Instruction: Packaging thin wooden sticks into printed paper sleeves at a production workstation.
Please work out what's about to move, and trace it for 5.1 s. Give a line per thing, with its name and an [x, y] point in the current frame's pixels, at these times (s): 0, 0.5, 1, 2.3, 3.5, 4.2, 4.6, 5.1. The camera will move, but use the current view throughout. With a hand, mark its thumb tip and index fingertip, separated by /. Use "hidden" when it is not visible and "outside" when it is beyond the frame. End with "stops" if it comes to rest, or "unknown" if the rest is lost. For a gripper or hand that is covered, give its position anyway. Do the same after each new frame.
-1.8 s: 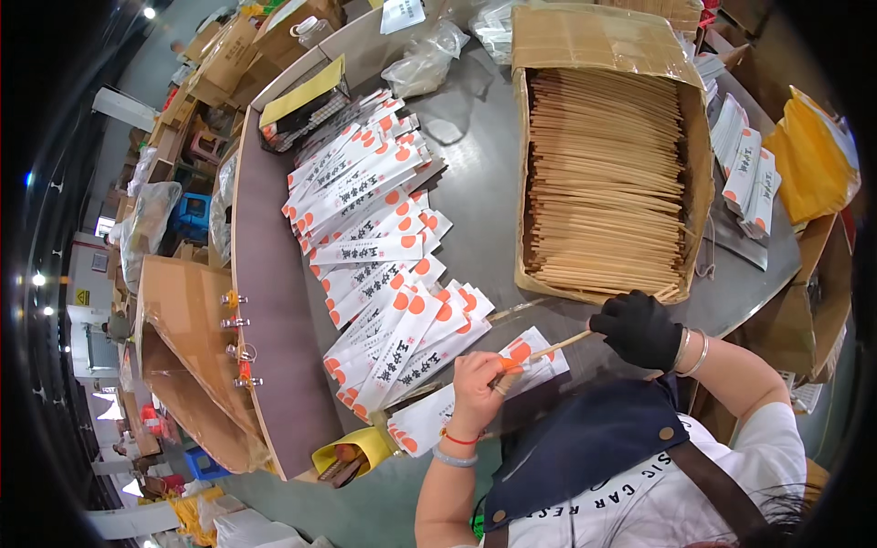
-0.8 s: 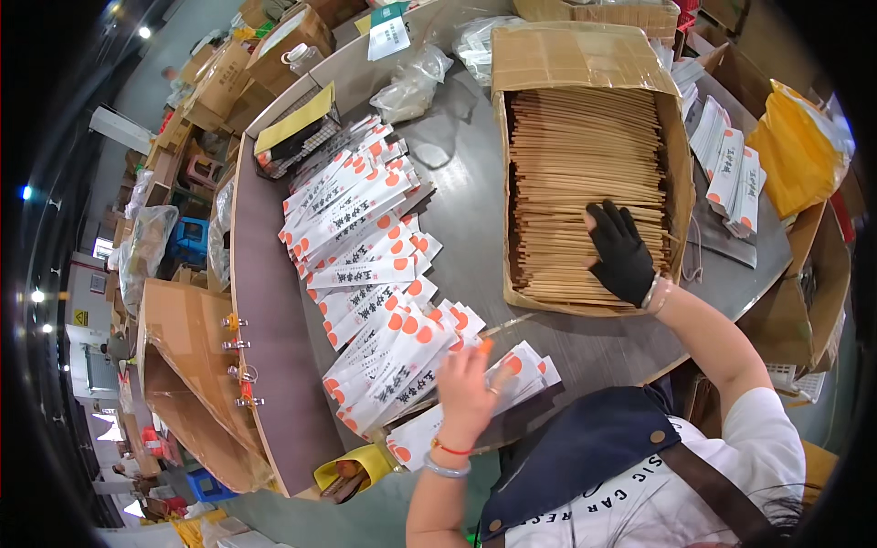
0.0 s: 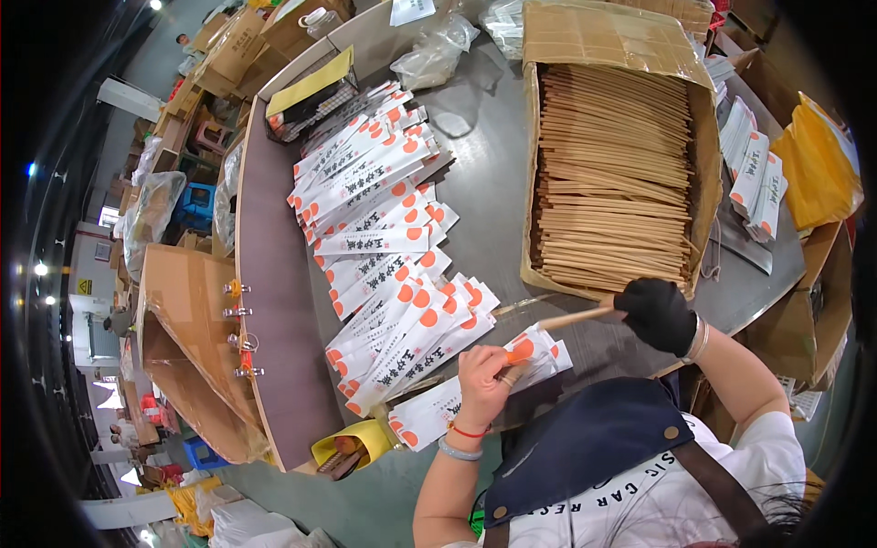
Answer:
printed paper sleeve: [458, 392] [457, 384] [408, 357] hidden hidden hidden hidden hidden
printed paper sleeve: hidden hidden [456, 391] [457, 391] [369, 332] [369, 332] hidden hidden
printed paper sleeve: hidden hidden hidden hidden [456, 392] [475, 370] [372, 326] [372, 326]
left hand: [529, 368]/[517, 359] [533, 362]/[530, 358] [523, 365]/[509, 350] [528, 370]/[517, 362] [518, 366]/[509, 359] [547, 358]/[548, 342] [521, 362]/[507, 342] [522, 361]/[511, 355]
right hand: [625, 313]/[612, 301] [610, 311]/[598, 300] [626, 289]/[626, 281] [616, 335]/[599, 329] [628, 318]/[620, 307] [585, 347]/[559, 308] [627, 277]/[627, 268] [625, 324]/[615, 311]

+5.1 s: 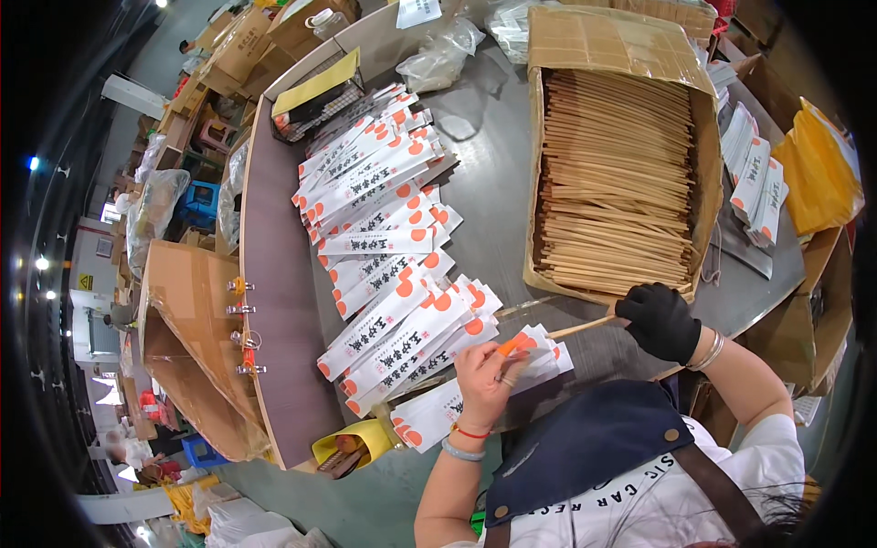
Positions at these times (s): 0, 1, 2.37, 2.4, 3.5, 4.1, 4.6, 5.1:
printed paper sleeve: [459, 392] [386, 330] [386, 330] [386, 330] [386, 330] hidden hidden hidden
printed paper sleeve: hidden [458, 391] [470, 367] [464, 358] [443, 356] hidden hidden hidden
printed paper sleeve: hidden hidden hidden hidden [458, 392] [458, 345] [430, 335] [430, 335]
printed paper sleeve: hidden hidden hidden hidden hidden hidden [460, 390] [481, 379]
left hand: [524, 362]/[512, 356] [519, 358]/[506, 339] [536, 357]/[532, 343] [537, 359]/[533, 343] [524, 365]/[513, 358] [533, 349]/[529, 332] [522, 363]/[508, 355] [556, 365]/[548, 355]
right hand: [626, 327]/[616, 313] [627, 281]/[622, 258] [586, 333]/[577, 287] [575, 345]/[563, 300] [621, 334]/[610, 319] [584, 326]/[571, 301] [628, 285]/[624, 272] [596, 349]/[589, 344]

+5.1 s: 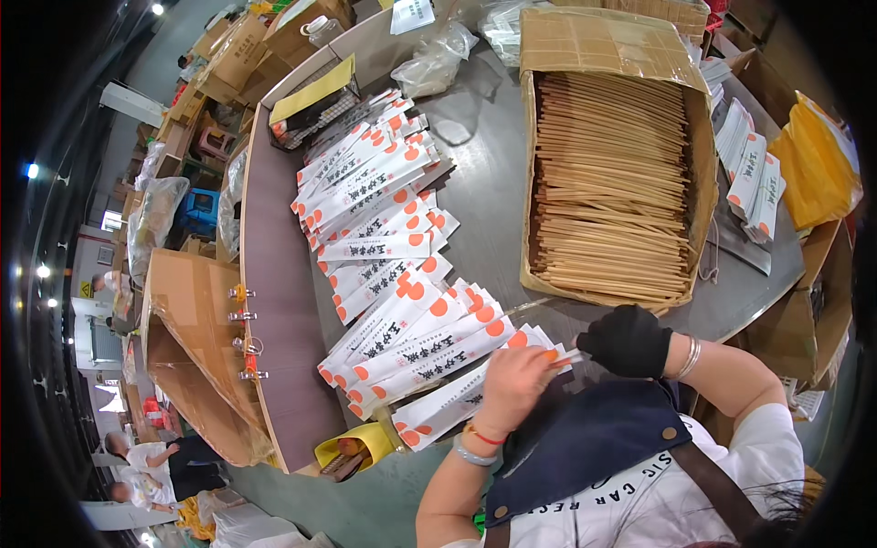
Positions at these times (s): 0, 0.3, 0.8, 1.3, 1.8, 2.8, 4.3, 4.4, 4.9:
printed paper sleeve: [480, 382] [457, 351] [402, 330] [402, 330] [402, 330] hidden hidden hidden hidden
wooden chopsticks: hidden hidden hidden [572, 335] [574, 354] hidden hidden hidden hidden
printed paper sleeve: hidden hidden [457, 394] [458, 394] [476, 386] [400, 315] stops
printed paper sleeve: hidden hidden hidden hidden hidden [457, 396] [458, 394] [458, 395] [477, 363]
left hand: [554, 368]/[546, 358] [528, 353]/[526, 337] [526, 364]/[512, 349] [521, 366]/[511, 361] [547, 370]/[547, 364] [519, 362]/[502, 351] [523, 369]/[510, 361] [523, 370]/[510, 362] [534, 350]/[535, 336]
right hand: [594, 350]/[587, 346] [573, 346]/[557, 316] [623, 280]/[622, 269] [612, 330]/[604, 319] [590, 359]/[593, 350] [617, 291]/[619, 281] [625, 335]/[614, 323] [623, 329]/[615, 320] [586, 329]/[574, 299]

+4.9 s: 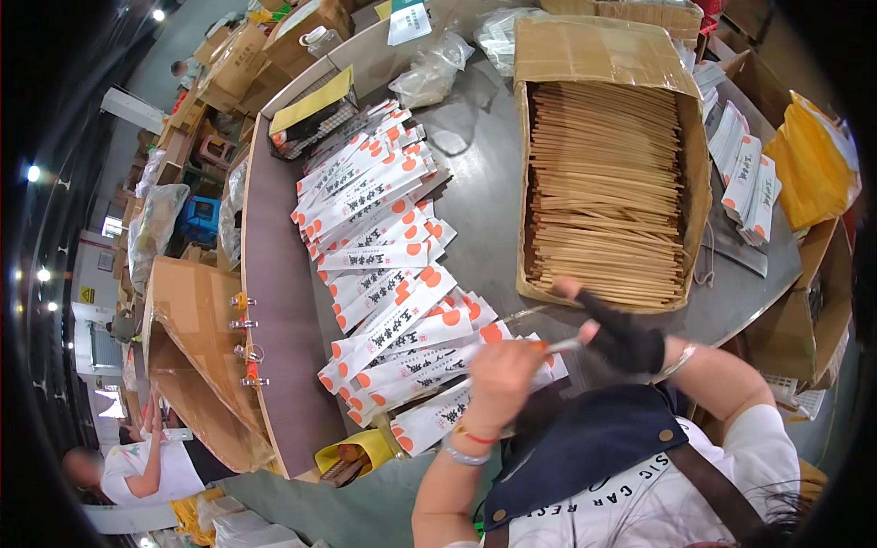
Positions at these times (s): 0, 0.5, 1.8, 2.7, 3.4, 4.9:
printed paper sleeve: [473, 369] [428, 338] stops
printed paper sleeve: hidden [457, 399] [459, 389] [360, 323] [360, 323] hidden
wooden chopsticks: hidden hidden hidden [572, 321] [576, 345] hidden
printed paper sleeve: hidden hidden hidden [456, 402] [459, 390] [381, 324]
left hand: [529, 355]/[529, 342] [522, 373]/[510, 359] [527, 354]/[521, 351] [518, 373]/[503, 367] [539, 375]/[535, 364] [523, 374]/[525, 363]
right hand: [578, 334]/[566, 305] [619, 287]/[615, 277] [595, 306]/[582, 273] [617, 322]/[601, 311] [597, 329]/[579, 309] [597, 322]/[587, 314]

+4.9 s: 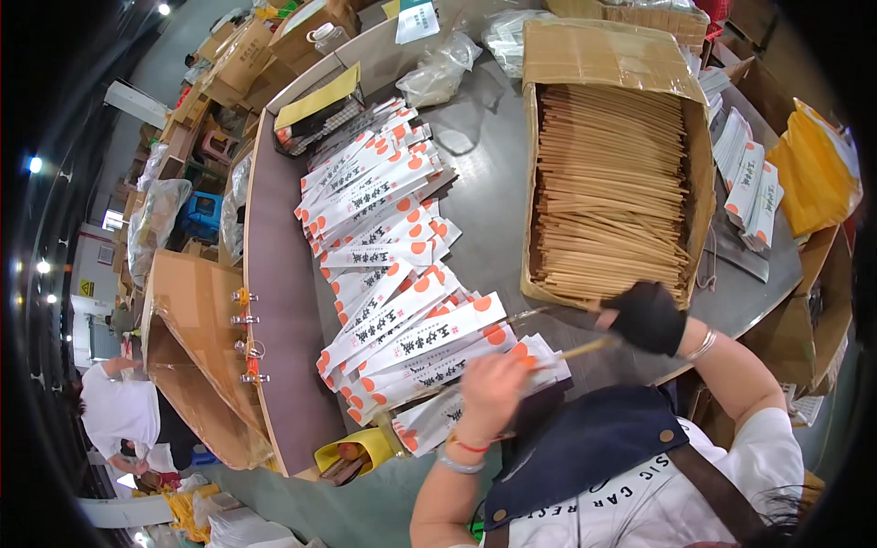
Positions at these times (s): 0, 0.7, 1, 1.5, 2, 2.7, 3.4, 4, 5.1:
printed paper sleeve: [463, 386] [374, 309] [374, 309] [374, 309] [374, 309] hidden hidden hidden hidden
printed paper sleeve: hidden [461, 397] [461, 399] [462, 389] [425, 339] [425, 339] [425, 339] hidden hidden
printed paper sleeve: hidden hidden hidden hidden [460, 399] [462, 398] [456, 346] [416, 333] hidden
printed paper sleeve: hidden hidden hidden hidden hidden hidden hidden [461, 399] [403, 331]
left hand: [528, 374]/[531, 362] [525, 369]/[514, 357] [525, 370]/[516, 362] [534, 365]/[531, 356] [527, 373]/[513, 355] [526, 371]/[519, 363] [528, 349]/[525, 335] [524, 362]/[515, 353] [526, 368]/[512, 350]
right hand: [604, 323]/[594, 315] [626, 281]/[625, 272] [619, 323]/[618, 317] [604, 313]/[593, 284] [626, 281]/[623, 273] [616, 341]/[609, 329] [587, 326]/[581, 284] [625, 286]/[624, 275] [623, 296]/[622, 276]

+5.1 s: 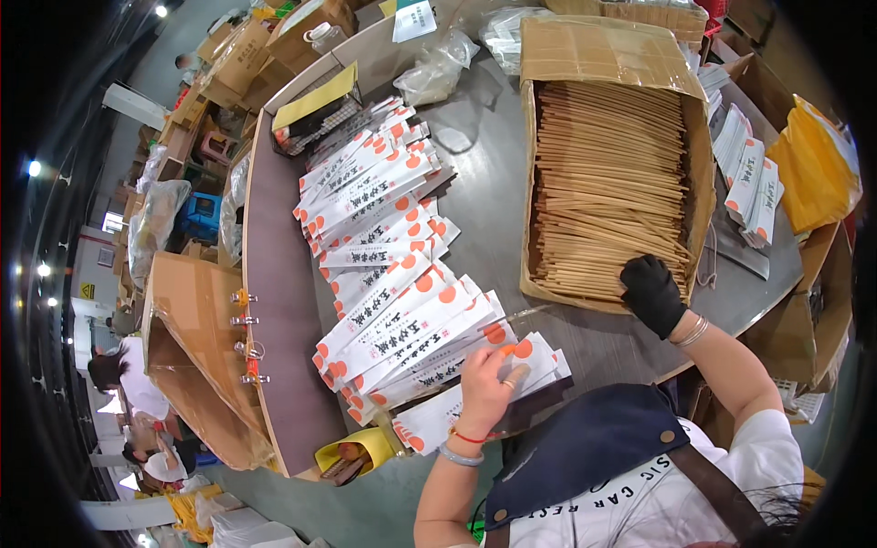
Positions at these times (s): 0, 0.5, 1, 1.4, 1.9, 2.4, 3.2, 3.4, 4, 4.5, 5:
wooden chopsticks: hidden [584, 323] [572, 347] hidden hidden hidden hidden hidden hidden hidden hidden
printed paper sleeve: [460, 397] [460, 397] [461, 395] [466, 353] [405, 315] [405, 315] hidden hidden hidden hidden hidden
printed paper sleeve: hidden hidden hidden hidden [460, 399] [460, 399] [418, 335] [418, 335] [418, 335] [418, 335] hidden
printed paper sleeve: hidden hidden hidden hidden hidden hidden hidden [463, 398] [460, 400] [465, 382] [395, 350]
left hand: [525, 367]/[511, 350] [520, 373]/[512, 366] [527, 371]/[519, 365] [539, 358]/[536, 350] [521, 366]/[507, 357] [523, 371]/[512, 365] [515, 359]/[509, 340] [522, 362]/[512, 351] [524, 368]/[514, 362] [532, 361]/[532, 349] [507, 360]/[492, 340]
right hand: [621, 293]/[619, 273] [623, 318]/[620, 302] [610, 336]/[605, 331] [567, 362]/[548, 325] [623, 284]/[621, 273] [616, 336]/[605, 324] [611, 303]/[607, 287] [621, 292]/[620, 284] [608, 331]/[602, 316] [590, 316]/[581, 284] [616, 298]/[614, 278]

